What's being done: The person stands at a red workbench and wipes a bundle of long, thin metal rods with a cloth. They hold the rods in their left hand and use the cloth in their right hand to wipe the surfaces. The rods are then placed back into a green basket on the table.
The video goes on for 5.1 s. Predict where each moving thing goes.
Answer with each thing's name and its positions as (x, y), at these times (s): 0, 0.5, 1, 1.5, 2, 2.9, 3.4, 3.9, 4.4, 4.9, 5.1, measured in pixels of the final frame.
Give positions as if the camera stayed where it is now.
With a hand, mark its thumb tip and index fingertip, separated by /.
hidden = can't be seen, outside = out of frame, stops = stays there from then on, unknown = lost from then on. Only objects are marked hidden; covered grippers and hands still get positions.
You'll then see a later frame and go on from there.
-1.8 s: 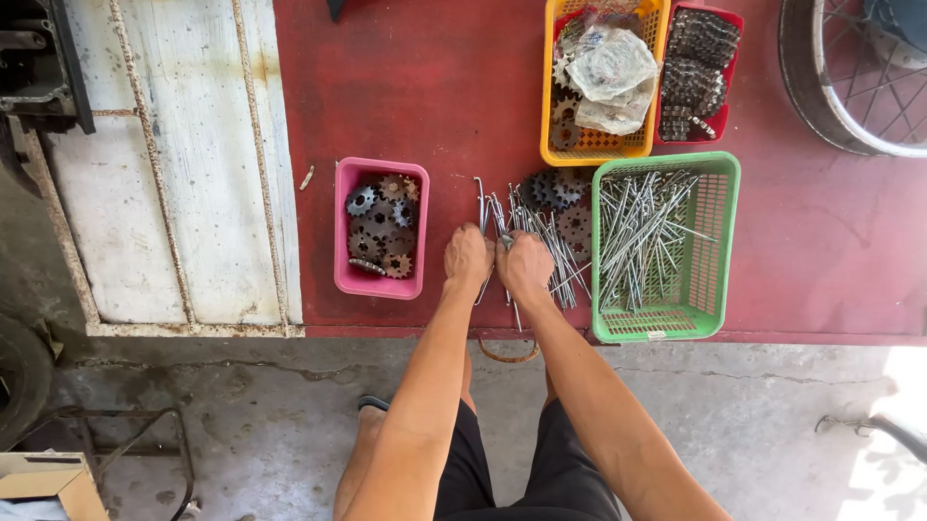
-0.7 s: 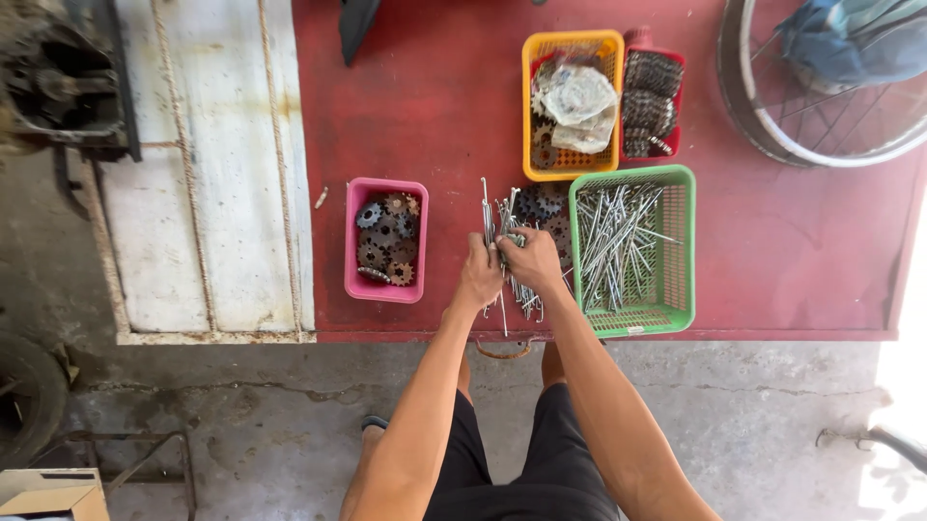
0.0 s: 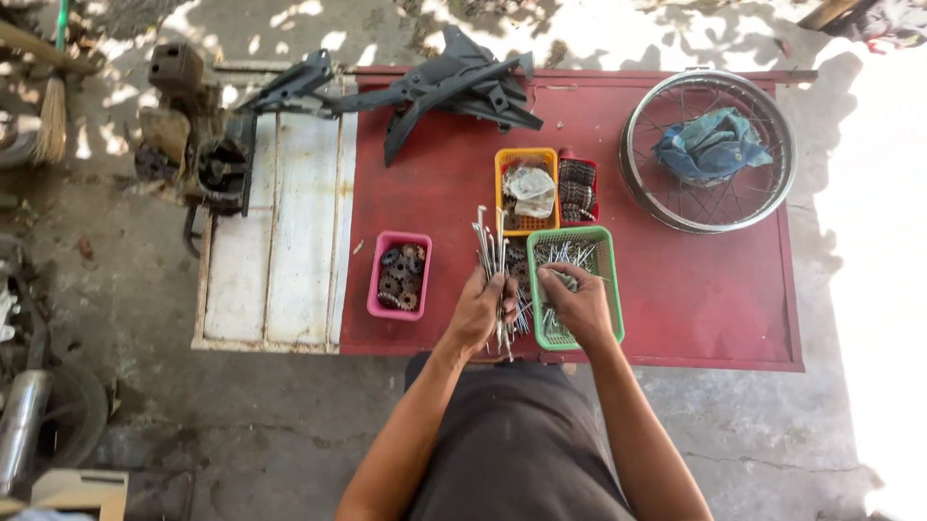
bundle of thin metal spokes: (495, 278) (511, 250) (470, 238) (452, 247) (493, 247) (563, 267) (434, 235) (481, 292) (515, 307) (561, 312) (561, 313)
grey-green cloth: (562, 284) (583, 328) (552, 314) (509, 346) (564, 343) (669, 343) (590, 351) (560, 269) (577, 222) (603, 263) (603, 288)
left hand: (498, 276)/(511, 272) (508, 235)/(521, 230) (461, 212)/(473, 209) (451, 224)/(460, 224) (490, 222)/(499, 222) (551, 246)/(556, 249) (411, 201)/(420, 205) (487, 291)/(494, 299) (517, 304)/(529, 322) (567, 312)/(580, 318) (567, 307)/(583, 316)
right hand: (539, 276)/(538, 271) (563, 343)/(553, 337) (524, 316)/(522, 312) (477, 331)/(478, 318) (535, 327)/(537, 306) (634, 328)/(635, 328) (559, 341)/(556, 332) (533, 278)/(529, 266) (551, 216)/(537, 193) (594, 242)/(577, 242) (578, 285)/(573, 283)

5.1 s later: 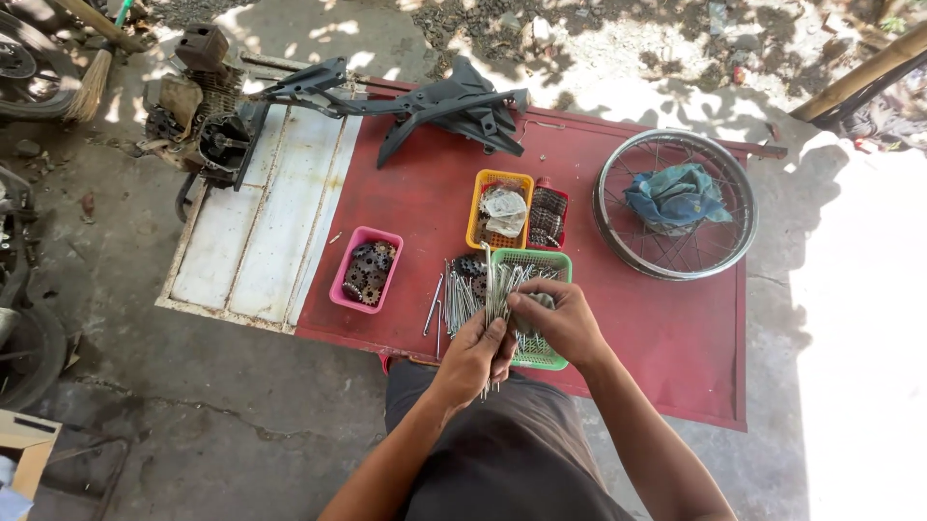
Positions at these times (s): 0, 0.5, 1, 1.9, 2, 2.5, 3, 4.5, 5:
bundle of thin metal spokes: (492, 321) (424, 283) (415, 287) (474, 264) (478, 268) (463, 287) (389, 268) (492, 278) (433, 294)
grey-green cloth: (533, 307) (534, 264) (476, 277) (519, 278) (526, 288) (525, 287) (445, 272) (534, 298) (503, 265)
left hand: (498, 317)/(511, 328) (445, 280)/(450, 286) (425, 312)/(430, 311) (509, 289)/(503, 282) (515, 296)/(510, 288) (491, 319)/(489, 317) (413, 297)/(416, 295) (516, 310)/(517, 307) (449, 321)/(452, 329)
right hand: (511, 300)/(509, 298) (528, 236)/(521, 240) (471, 250)/(467, 254) (530, 285)/(524, 252) (529, 289)/(520, 262) (517, 270)/(516, 272) (450, 254)/(441, 261) (531, 289)/(520, 280) (515, 251)/(502, 233)

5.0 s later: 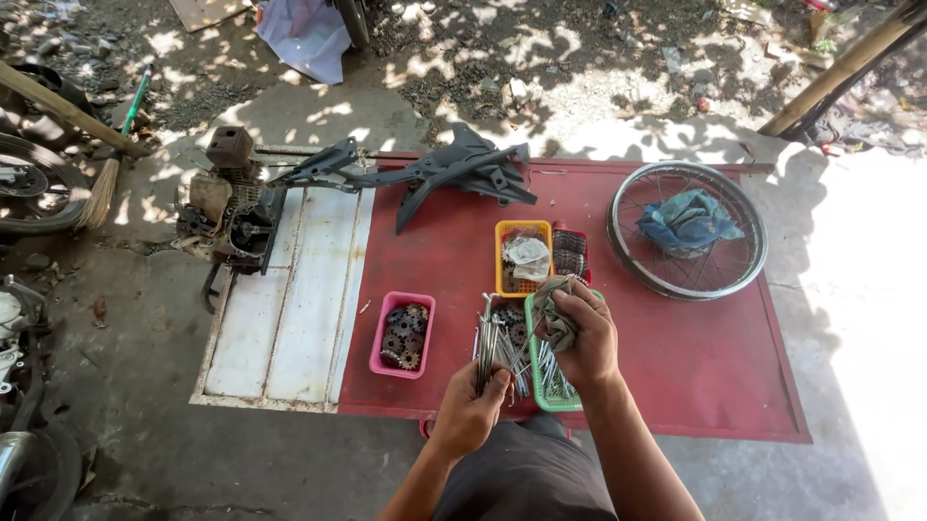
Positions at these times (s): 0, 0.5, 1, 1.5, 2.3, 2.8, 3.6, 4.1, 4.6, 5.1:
bundle of thin metal spokes: (485, 352) (453, 324) (477, 334) (544, 323) (490, 332) (458, 324) (538, 323) (562, 355) (490, 333) (472, 357)
grey-green cloth: (555, 313) (494, 356) (573, 300) (592, 325) (575, 301) (506, 335) (581, 340) (637, 304) (526, 343) (555, 315)
left hand: (506, 377)/(510, 384) (485, 356)/(482, 356) (510, 368)/(504, 369) (582, 346)/(573, 350) (531, 359)/(521, 361) (489, 356)/(483, 354) (572, 353)/(573, 346) (592, 375)/(599, 382) (518, 352)/(525, 354) (509, 391)/(500, 391)
right hand: (563, 297)/(548, 282) (492, 342)/(482, 325) (578, 290)/(564, 274) (594, 312)/(575, 307) (577, 281)/(565, 268) (505, 323)/(497, 309) (581, 334)/(562, 325) (648, 286)/(620, 280) (526, 348)/(514, 337) (565, 305)/(549, 292)

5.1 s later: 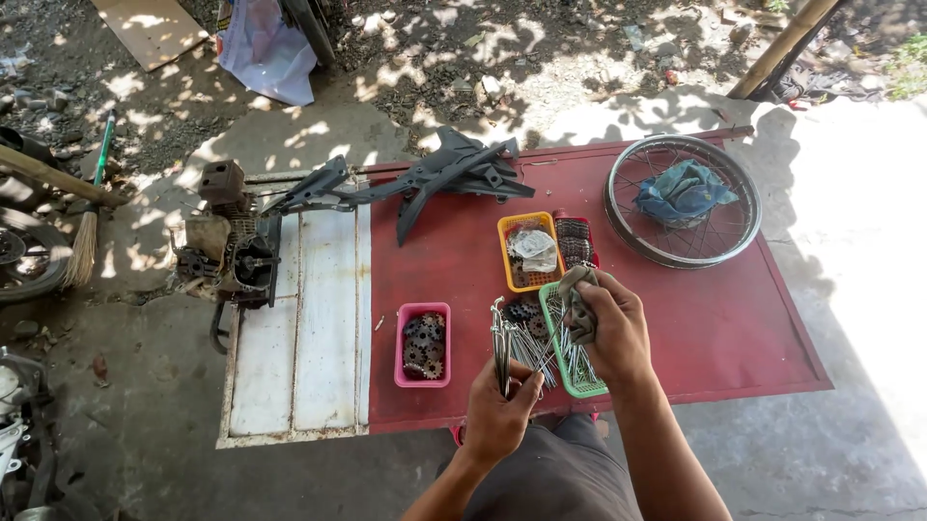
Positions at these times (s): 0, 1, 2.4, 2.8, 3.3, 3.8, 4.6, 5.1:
bundle of thin metal spokes: (501, 355) (593, 325) (502, 330) (536, 323) (583, 335) (581, 321) (507, 345) (523, 324)
grey-green cloth: (578, 301) (655, 278) (578, 312) (565, 340) (658, 275) (613, 326) (568, 313) (558, 335)
left hand: (542, 382)/(534, 384) (632, 345)/(626, 355) (533, 363)/(524, 366) (552, 341)/(563, 343) (620, 356)/(615, 365) (603, 338)/(609, 333) (541, 370)/(535, 379) (547, 346)/(554, 343)
right hand: (586, 290)/(568, 280) (655, 266)/(636, 263) (586, 297)/(568, 289) (568, 329)/(551, 329) (664, 257)/(642, 252) (610, 318)/(597, 323) (571, 299)/(556, 297) (556, 329)/(544, 329)

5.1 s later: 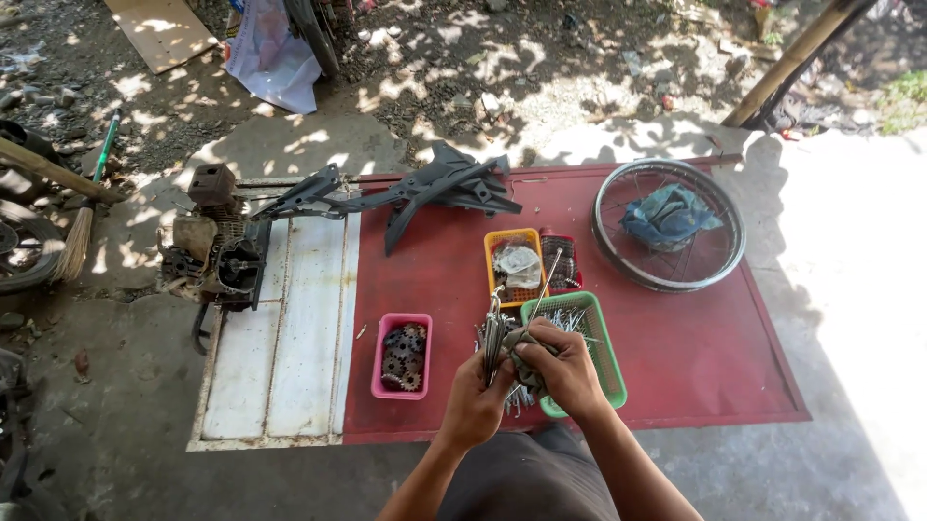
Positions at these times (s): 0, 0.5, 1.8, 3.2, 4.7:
bundle of thin metal spokes: (492, 343) (557, 363) (477, 361) (574, 358) (555, 366)
grey-green cloth: (524, 356) (643, 307) (556, 326) (603, 352) (572, 377)
left hand: (514, 366)/(521, 363) (597, 382)/(588, 389) (513, 395)/(502, 401) (597, 375)/(600, 382) (563, 387)/(567, 393)
right hand: (523, 350)/(512, 349) (646, 291)/(626, 293) (565, 311)/(551, 307) (602, 336)/(582, 333) (570, 373)/(565, 374)

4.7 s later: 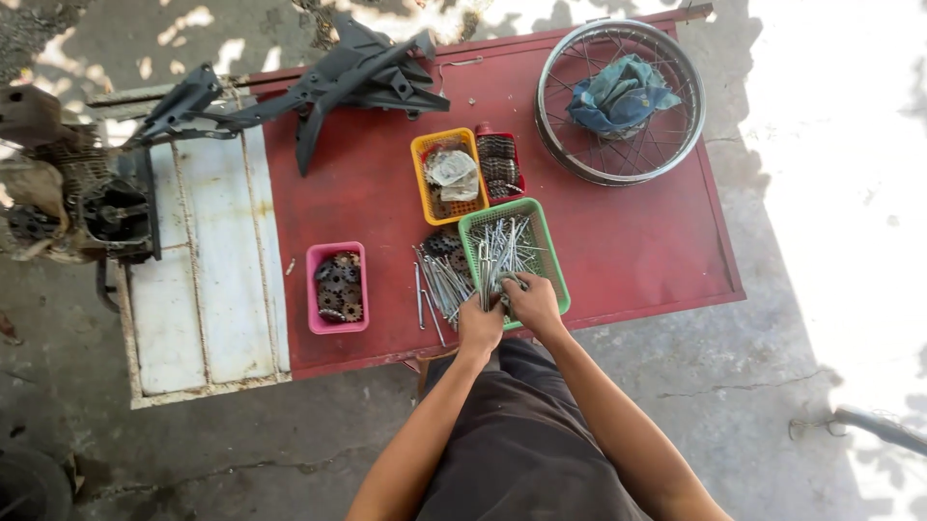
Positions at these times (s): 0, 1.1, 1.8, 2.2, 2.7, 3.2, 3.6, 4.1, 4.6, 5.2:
grey-green cloth: (508, 287) (433, 258) (428, 251) (445, 275) (476, 297) (460, 251) (432, 283) (461, 244) (452, 236) (418, 208)
bundle of thin metal spokes: hidden (407, 270) (385, 261) (409, 274) (429, 304) (411, 283) (388, 265) (389, 258) (391, 252) (369, 203)
left hand: (499, 299)/(504, 304) (416, 267)/(438, 290) (409, 286)/(412, 286) (443, 290)/(443, 293) (477, 316)/(472, 320) (445, 309)/(446, 301) (426, 295)/(425, 287) (425, 291)/(425, 291) (444, 267)/(440, 261) (407, 227)/(416, 222)
right hand: (505, 283)/(502, 283) (415, 250)/(416, 250) (442, 232)/(422, 229) (442, 265)/(436, 262) (463, 290)/(457, 292) (454, 238)/(444, 240) (425, 275)/(417, 270) (465, 228)/(456, 228) (444, 227)/(433, 221) (409, 202)/(396, 199)

